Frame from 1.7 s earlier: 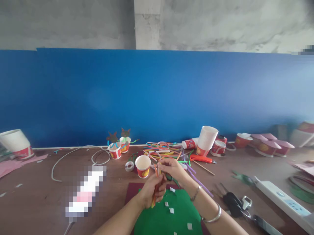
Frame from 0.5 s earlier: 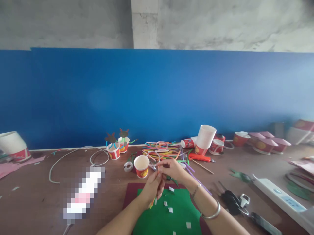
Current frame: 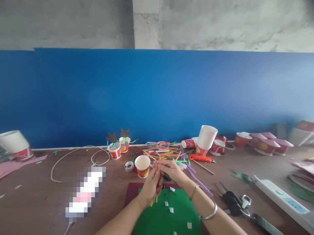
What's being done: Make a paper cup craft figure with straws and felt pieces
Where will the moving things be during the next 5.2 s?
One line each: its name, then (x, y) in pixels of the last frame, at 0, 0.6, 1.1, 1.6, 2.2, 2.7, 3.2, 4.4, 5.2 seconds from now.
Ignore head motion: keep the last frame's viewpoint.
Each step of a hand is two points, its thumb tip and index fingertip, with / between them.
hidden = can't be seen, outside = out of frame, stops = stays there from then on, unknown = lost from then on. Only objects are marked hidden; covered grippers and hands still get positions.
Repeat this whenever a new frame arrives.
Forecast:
bundle of colored straws: (155, 187) (155, 187) (157, 186) (154, 186) (157, 186) (156, 185) (157, 185) (162, 185) (158, 186)
single orange straw: hidden hidden (169, 168) (175, 160) stops
left hand: (161, 169)/(162, 174) (161, 169)/(163, 173) (163, 171)/(166, 177) (156, 166)/(159, 173) (162, 171)/(163, 175) (159, 168)/(163, 175) (163, 171)/(164, 175) (165, 176)/(168, 182) (164, 173)/(166, 176)
right hand: (157, 165)/(153, 163) (157, 167)/(157, 169) (167, 153)/(168, 157) (153, 187)/(151, 191) (161, 162)/(164, 168) (158, 164)/(159, 170) (157, 164)/(158, 164) (159, 163)/(160, 169) (158, 166)/(155, 164)

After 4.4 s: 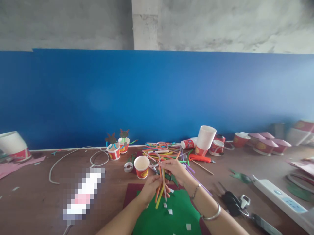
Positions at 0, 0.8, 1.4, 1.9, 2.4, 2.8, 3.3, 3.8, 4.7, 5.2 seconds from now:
bundle of colored straws: (161, 185) (157, 187) (157, 182) (158, 179) (160, 182) (156, 185) (157, 187) (156, 188) (153, 183) (152, 187)
red and white paper cup: (142, 167) (142, 167) (142, 167) (142, 167) (142, 167) (142, 167) (142, 167) (142, 167) (139, 162) (138, 160)
small tape roll: (128, 167) (128, 167) (128, 167) (128, 167) (128, 167) (128, 167) (128, 167) (128, 167) (121, 160) (117, 156)
left hand: (164, 176)/(167, 183) (163, 173)/(165, 177) (157, 168)/(159, 169) (157, 169)/(158, 171) (159, 171)/(161, 174) (159, 169)/(159, 173) (161, 170)/(163, 174) (160, 170)/(162, 176) (160, 169)/(160, 171) (156, 167)/(155, 175)
right hand: (158, 164)/(159, 170) (157, 167)/(154, 164) (160, 181)/(161, 181) (159, 179)/(157, 178) (162, 186)/(164, 189) (164, 175)/(159, 171) (159, 165)/(155, 165) (158, 165)/(155, 166) (123, 173)/(123, 168) (120, 161)/(120, 160)

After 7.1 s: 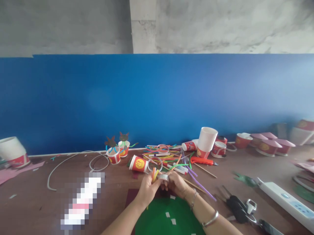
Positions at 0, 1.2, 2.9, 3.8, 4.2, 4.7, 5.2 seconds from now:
bundle of colored straws: (152, 183) (148, 183) (155, 188) (157, 192) (151, 187) (156, 192) (153, 188)
small tape roll: (163, 177) (159, 173) (168, 170) (163, 158) (158, 167) (158, 163) (161, 160)
left hand: (165, 177)/(166, 181) (155, 170)/(154, 175) (159, 173)/(158, 178) (160, 171)/(160, 179) (154, 167)/(156, 174) (165, 177)/(165, 185) (160, 170)/(160, 179)
right hand: (166, 180)/(165, 186) (161, 179)/(157, 170) (165, 166)/(164, 167) (162, 153)/(163, 155) (158, 161)/(158, 163) (157, 164)/(156, 165) (159, 160)/(160, 162)

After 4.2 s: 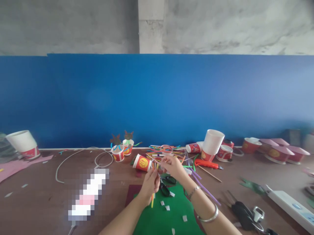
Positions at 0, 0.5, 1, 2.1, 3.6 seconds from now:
bundle of colored straws: (155, 187) (160, 192) (157, 188) stops
small tape roll: (162, 167) (162, 163) (165, 161) (167, 160) (165, 165)
left hand: (159, 167)/(160, 174) (169, 178)/(169, 186) (164, 171)/(163, 179) (163, 169)/(163, 177) (161, 170)/(161, 178)

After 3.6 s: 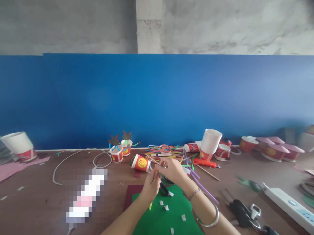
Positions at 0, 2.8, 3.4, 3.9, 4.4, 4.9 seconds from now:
bundle of colored straws: (154, 187) (159, 197) (161, 198) (156, 193) (163, 195) (162, 192)
small tape roll: (163, 165) (161, 174) (158, 164) (157, 162) (164, 164) (158, 160)
left hand: (159, 169)/(159, 178) (172, 187)/(167, 198) (174, 188)/(171, 200) (166, 176)/(168, 189) (168, 194)/(170, 194) (170, 185)/(173, 197)
right hand: (158, 166)/(161, 169) (158, 172)/(169, 176) (155, 164)/(157, 171) (156, 164)/(154, 171) (160, 157)/(161, 164) (158, 158)/(155, 164)

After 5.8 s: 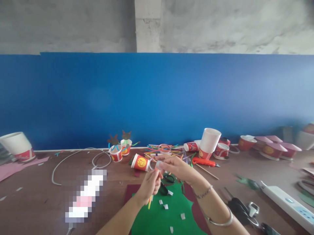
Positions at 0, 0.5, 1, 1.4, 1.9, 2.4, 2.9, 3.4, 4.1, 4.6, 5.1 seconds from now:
bundle of colored straws: (154, 187) (153, 186) (155, 187) (158, 194) (158, 195) (158, 196) (154, 191) (153, 190) (152, 186) (149, 184) (146, 180)
small tape roll: (159, 165) (167, 172) (167, 172) (161, 171) (160, 170) (157, 166) (158, 166) (161, 170) (163, 168) (164, 169) (158, 174)
left hand: (159, 167)/(161, 178) (158, 166)/(159, 177) (162, 170)/(161, 179) (168, 177)/(168, 190) (170, 180)/(170, 195) (171, 183)/(170, 197) (163, 170)/(164, 184) (163, 170)/(162, 181) (159, 167)/(157, 174) (157, 164)/(156, 171) (156, 166)/(154, 172)
right hand: (157, 163)/(159, 175) (168, 175)/(176, 180) (170, 176)/(175, 180) (170, 179)/(167, 181) (156, 171)/(157, 177) (156, 160)/(155, 170) (155, 166)/(156, 176) (159, 169)/(167, 181) (160, 166)/(170, 178) (163, 169)/(169, 177) (168, 185)/(163, 177)

